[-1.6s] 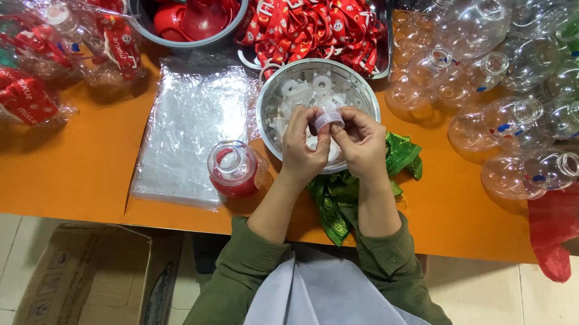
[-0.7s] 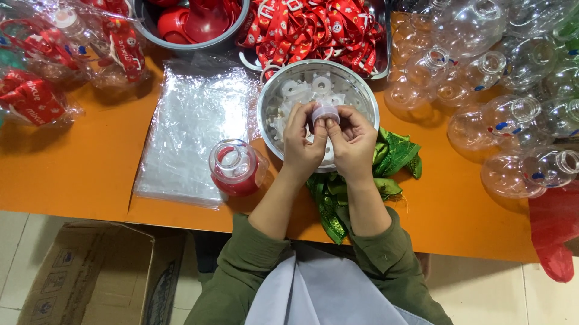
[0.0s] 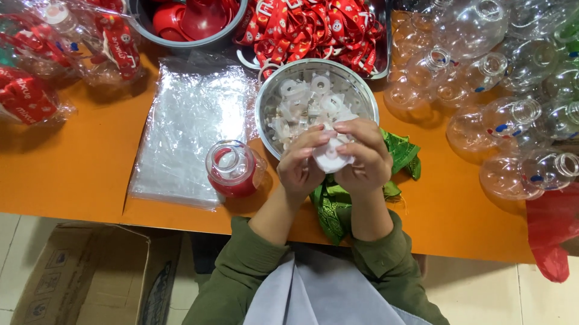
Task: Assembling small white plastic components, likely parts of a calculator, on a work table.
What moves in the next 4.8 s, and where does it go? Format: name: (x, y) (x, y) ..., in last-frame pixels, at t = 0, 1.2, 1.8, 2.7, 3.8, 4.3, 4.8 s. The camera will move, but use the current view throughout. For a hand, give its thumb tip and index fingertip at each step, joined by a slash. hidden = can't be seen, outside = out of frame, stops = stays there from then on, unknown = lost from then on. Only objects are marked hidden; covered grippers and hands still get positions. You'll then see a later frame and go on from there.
translucent white plastic cap: (332, 153) (335, 123) (331, 111) (283, 90) stops
left hand: (325, 155)/(311, 151) (331, 130)/(324, 114) (327, 120)/(320, 103) (279, 99)/(269, 90) (272, 97)/(262, 92) (275, 97)/(265, 91) (277, 98)/(268, 92)
right hand: (328, 142)/(334, 148) (339, 131)/(340, 122) (331, 117)/(365, 90) (326, 114)/(332, 103) (290, 142)/(290, 142) (289, 132)/(292, 136) (290, 135)/(293, 135)

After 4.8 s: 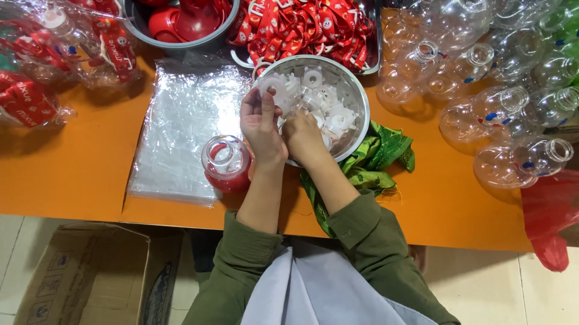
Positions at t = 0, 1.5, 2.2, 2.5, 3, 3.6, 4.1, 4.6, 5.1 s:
translucent white plastic cap: (272, 88) (284, 96) (309, 107) (316, 102) (316, 104) (315, 103) (314, 109) (313, 109) (309, 105)
small beige plastic plug: hidden (332, 117) (326, 112) (314, 112) hidden hidden hidden hidden hidden
left hand: (267, 94)/(259, 89) (281, 105)/(272, 93) (314, 121)/(297, 98) (319, 121)/(301, 94) (313, 116)/(303, 95) (316, 115)/(304, 93) (314, 116)/(303, 102) (309, 113)/(304, 98) (306, 110)/(302, 94)
right hand: (285, 133)/(288, 133) (329, 123)/(337, 106) (324, 111)/(330, 112) (322, 105)/(317, 111) (316, 106)/(332, 109) (319, 105)/(326, 93) (314, 110)/(323, 97) (313, 116)/(323, 102) (310, 109)/(322, 98)

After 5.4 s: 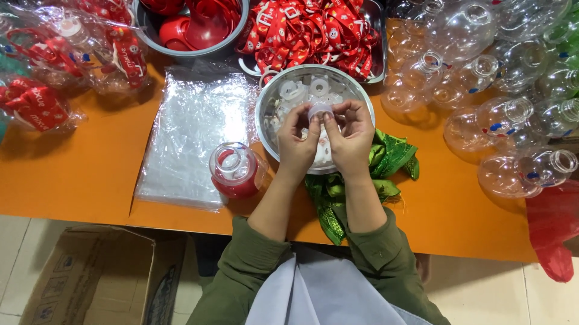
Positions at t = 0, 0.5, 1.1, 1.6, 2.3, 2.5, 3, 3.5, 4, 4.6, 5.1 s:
translucent white plastic cap: (320, 111) (321, 116) (316, 115) (325, 114) (316, 113) (321, 113) (320, 142) (323, 151) (335, 144) (324, 180) (321, 183)
small beige plastic plug: hidden hidden hidden hidden hidden hidden (320, 142) (323, 151) (324, 165) (324, 180) hidden
left hand: (316, 118)/(311, 104) (318, 121)/(314, 112) (311, 117)/(308, 109) (322, 120)/(317, 105) (314, 116)/(311, 106) (319, 118)/(313, 106) (308, 132)/(290, 123) (316, 142)/(304, 127) (331, 149)/(323, 131) (320, 187)/(313, 172) (316, 191)/(311, 175)
right hand: (324, 114)/(337, 108) (322, 116)/(337, 109) (315, 122)/(334, 112) (328, 118)/(348, 111) (323, 115)/(340, 114) (330, 111)/(338, 114) (327, 142)/(334, 149) (326, 150)/(341, 159) (345, 150)/(347, 139) (328, 192)/(331, 179) (322, 191)/(326, 185)

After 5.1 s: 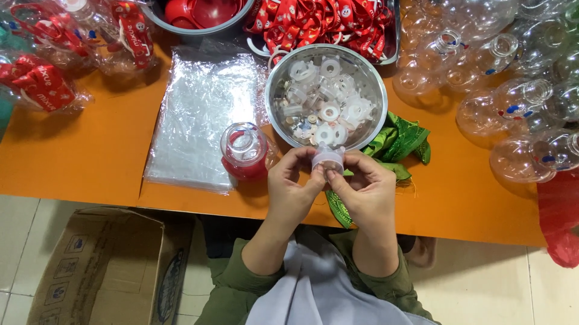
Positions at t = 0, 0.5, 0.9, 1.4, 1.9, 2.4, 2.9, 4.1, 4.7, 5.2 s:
translucent white plastic cap: (327, 162) (327, 158) (330, 157) (322, 164) (316, 159) (330, 152) (335, 165) (315, 147) (332, 157) (267, 132)
left hand: (322, 169)/(317, 154) (321, 163)/(316, 150) (329, 163)/(324, 151) (323, 165)/(319, 158) (316, 157)/(315, 153) (331, 155)/(329, 148) (340, 187)/(308, 134) (295, 143)/(309, 140) (333, 175)/(313, 137) (268, 154)/(209, 116)
right hand: (328, 169)/(333, 163) (328, 163)/(332, 159) (335, 157)/(335, 156) (327, 162)/(326, 162) (319, 159)/(319, 158) (335, 151)/(333, 147) (336, 165)/(363, 132) (365, 155)/(352, 159) (321, 165)/(337, 139) (258, 138)/(260, 113)

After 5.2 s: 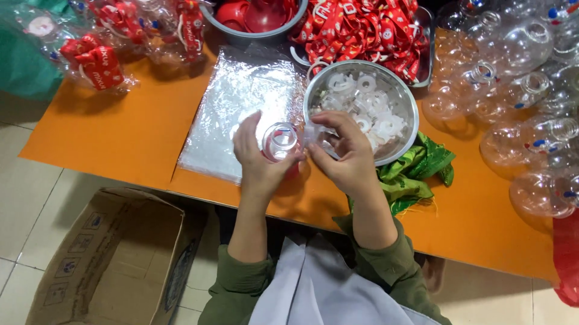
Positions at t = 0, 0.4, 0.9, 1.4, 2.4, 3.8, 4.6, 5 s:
translucent white plastic cap: (318, 137) (284, 139) (280, 144) (282, 143) (284, 131) stops
left hand: (308, 159)/(260, 116) (298, 151)/(282, 125) (298, 149)/(284, 129) (298, 144)/(284, 127) (299, 144)/(281, 124) stops
right hand: (308, 142)/(314, 118) (280, 149)/(270, 127) (286, 152)/(272, 136) (285, 149)/(272, 135) (292, 146)/(270, 110) (278, 149)/(275, 104) (285, 145)/(272, 112) (286, 151)/(269, 103)

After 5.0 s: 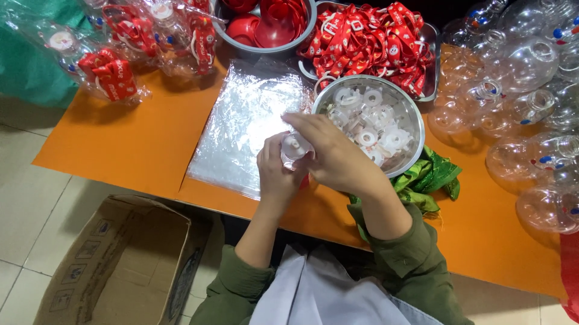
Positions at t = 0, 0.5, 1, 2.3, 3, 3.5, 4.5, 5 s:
translucent white plastic cap: (295, 145) (294, 146) (293, 149) (290, 147) (292, 150) (291, 150) (337, 139) (372, 145)
left hand: (312, 154)/(289, 136) (315, 158)/(289, 136) (283, 174)/(293, 136) (287, 147)/(287, 141) (266, 158)/(296, 141) (264, 168)/(294, 144) (276, 142)/(289, 140) (360, 165)/(352, 139)
right hand: (296, 164)/(282, 118) (295, 169)/(283, 126) (292, 146)/(290, 131) (303, 144)/(286, 131) (286, 163)/(302, 144) (282, 165)/(306, 127) (353, 140)/(347, 136) (362, 159)/(380, 144)

